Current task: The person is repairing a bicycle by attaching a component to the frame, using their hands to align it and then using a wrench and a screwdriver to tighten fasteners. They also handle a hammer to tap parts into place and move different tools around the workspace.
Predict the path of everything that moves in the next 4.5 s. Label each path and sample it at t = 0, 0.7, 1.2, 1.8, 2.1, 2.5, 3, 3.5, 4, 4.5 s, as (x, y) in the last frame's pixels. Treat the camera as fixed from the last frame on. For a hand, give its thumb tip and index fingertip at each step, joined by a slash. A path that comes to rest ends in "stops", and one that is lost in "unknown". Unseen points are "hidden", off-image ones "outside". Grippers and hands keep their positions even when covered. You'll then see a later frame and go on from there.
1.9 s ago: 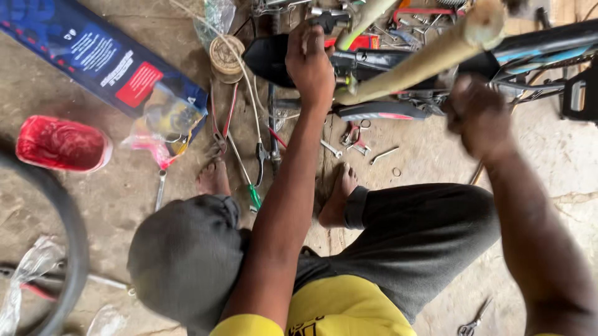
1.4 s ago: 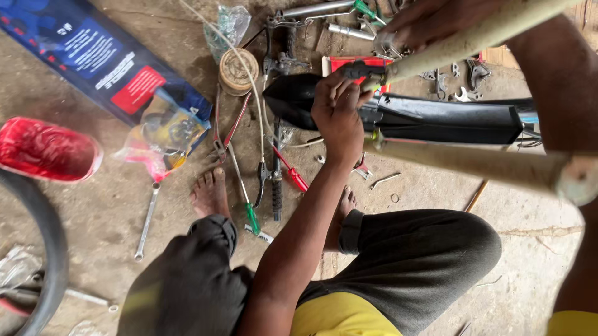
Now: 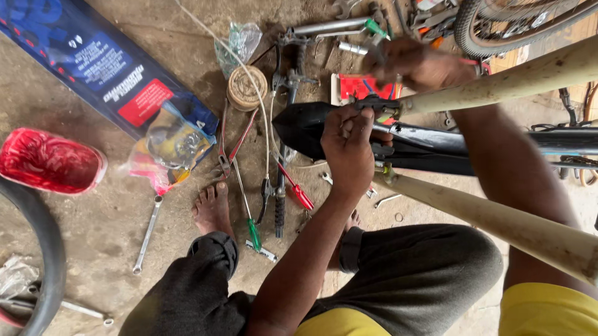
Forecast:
silver socket wrench: (374, 54) (372, 70) (376, 71) (376, 82) (373, 83) (367, 86) (376, 91) (385, 97) (393, 97) (395, 94)
left hand: (366, 112)/(363, 109) (370, 109)/(368, 117) (377, 111)/(375, 126) (367, 112)/(382, 119) (366, 113)/(381, 121) (364, 111)/(379, 122) (364, 108)/(377, 124) (357, 108)/(373, 124) (361, 107)/(379, 118) (362, 105)/(379, 116)
right hand: (377, 84)/(366, 81) (374, 99)/(369, 103) (377, 99)/(371, 101) (377, 107)/(370, 106) (374, 108)/(370, 109) (362, 105)/(377, 112) (361, 102)/(373, 111) (405, 95)/(388, 86) (412, 90)/(392, 87) (409, 92)/(396, 88)

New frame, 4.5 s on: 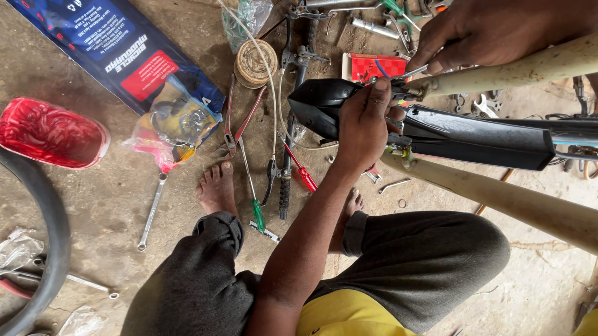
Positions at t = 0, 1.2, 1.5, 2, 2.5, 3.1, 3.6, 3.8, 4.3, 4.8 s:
silver socket wrench: (416, 71) (430, 65) (449, 115) (479, 193) (437, 207) (429, 193) (423, 180) (420, 175) hidden hidden
black plastic mudguard: (422, 129) (426, 126) (430, 130) (444, 127) (406, 97) (445, 103) (484, 124) (485, 109) (415, 99) (378, 94)
left hand: (381, 82)/(397, 95) (385, 78)/(397, 96) (391, 81)/(395, 106) (361, 100)/(357, 62) (360, 118)/(361, 64) (350, 94)/(343, 63) (357, 103)/(362, 71) (347, 95)/(352, 64) (327, 100)/(337, 70) (316, 97)/(326, 63)
right hand: (432, 68)/(418, 64) (440, 57)/(421, 72) (477, 74)/(470, 63) (466, 203)/(465, 194) (425, 218)/(423, 210) (393, 152)/(421, 147) (391, 157)/(407, 149) (390, 168)/(405, 163) (361, 140)/(362, 137) (350, 113)/(351, 113)

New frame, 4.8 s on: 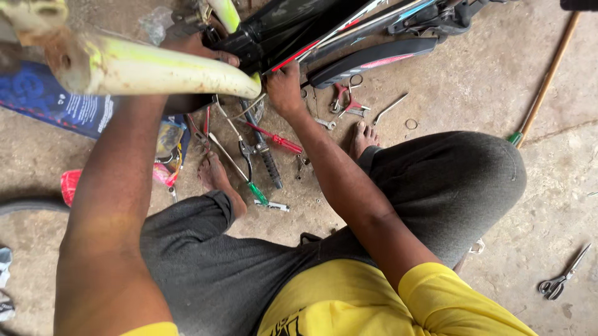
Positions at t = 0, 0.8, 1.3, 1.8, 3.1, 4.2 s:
black plastic mudguard: (276, 33) (313, 19) (311, 19) outside outside (292, 28)
left hand: (217, 71)/(209, 39) (233, 65)/(229, 27) (234, 65)/(230, 23) (232, 66)/(241, 31) (229, 63)/(249, 46) (219, 65)/(229, 31)
right hand: (268, 65)/(268, 64) (272, 66)/(280, 60) (278, 62)/(287, 58) (268, 66)/(274, 63) (274, 65)/(280, 65) (271, 78)/(269, 76)

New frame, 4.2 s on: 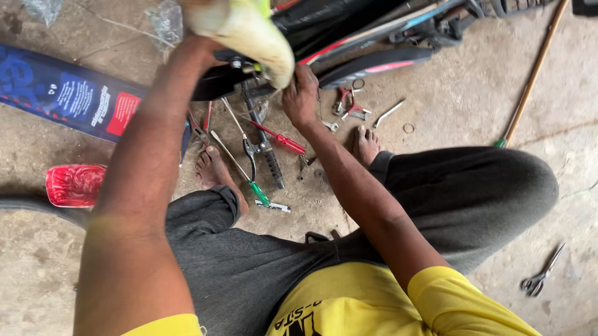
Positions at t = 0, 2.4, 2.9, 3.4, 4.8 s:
black plastic mudguard: (308, 26) hidden (276, 31) hidden (309, 28)
right hand: (290, 73)/(287, 71) (294, 71)/(291, 71) (290, 90)/(295, 72) (261, 84)/(270, 61) (306, 80)/(303, 78)

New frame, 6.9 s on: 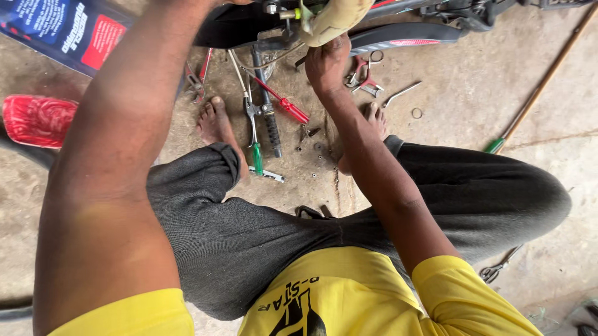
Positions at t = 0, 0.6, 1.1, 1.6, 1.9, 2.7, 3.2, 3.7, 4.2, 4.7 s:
black plastic mudguard: hidden outside outside outside (309, 1) outside outside (311, 0) outside outside
right hand: (324, 30)/(315, 21) (304, 44)/(301, 37) (318, 38)/(319, 32) (308, 40)/(305, 31) (313, 40)/(313, 26) (318, 51)/(316, 42) (316, 53)/(314, 45) (317, 47)/(316, 41) (309, 43)/(310, 35) (310, 36)/(308, 31)

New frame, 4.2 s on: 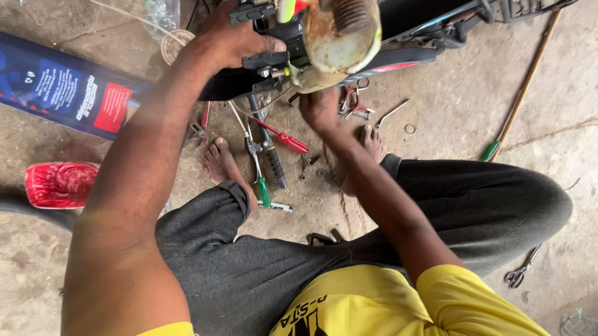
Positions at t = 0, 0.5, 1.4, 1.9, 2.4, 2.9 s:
black plastic mudguard: (297, 42) (296, 38) (315, 40) (310, 38) (309, 43) (298, 48)
right hand: (303, 84)/(303, 78) (304, 78)/(301, 74) (307, 86)/(304, 80) (312, 88)/(308, 84) (315, 94)/(314, 88) (310, 96)/(309, 91)

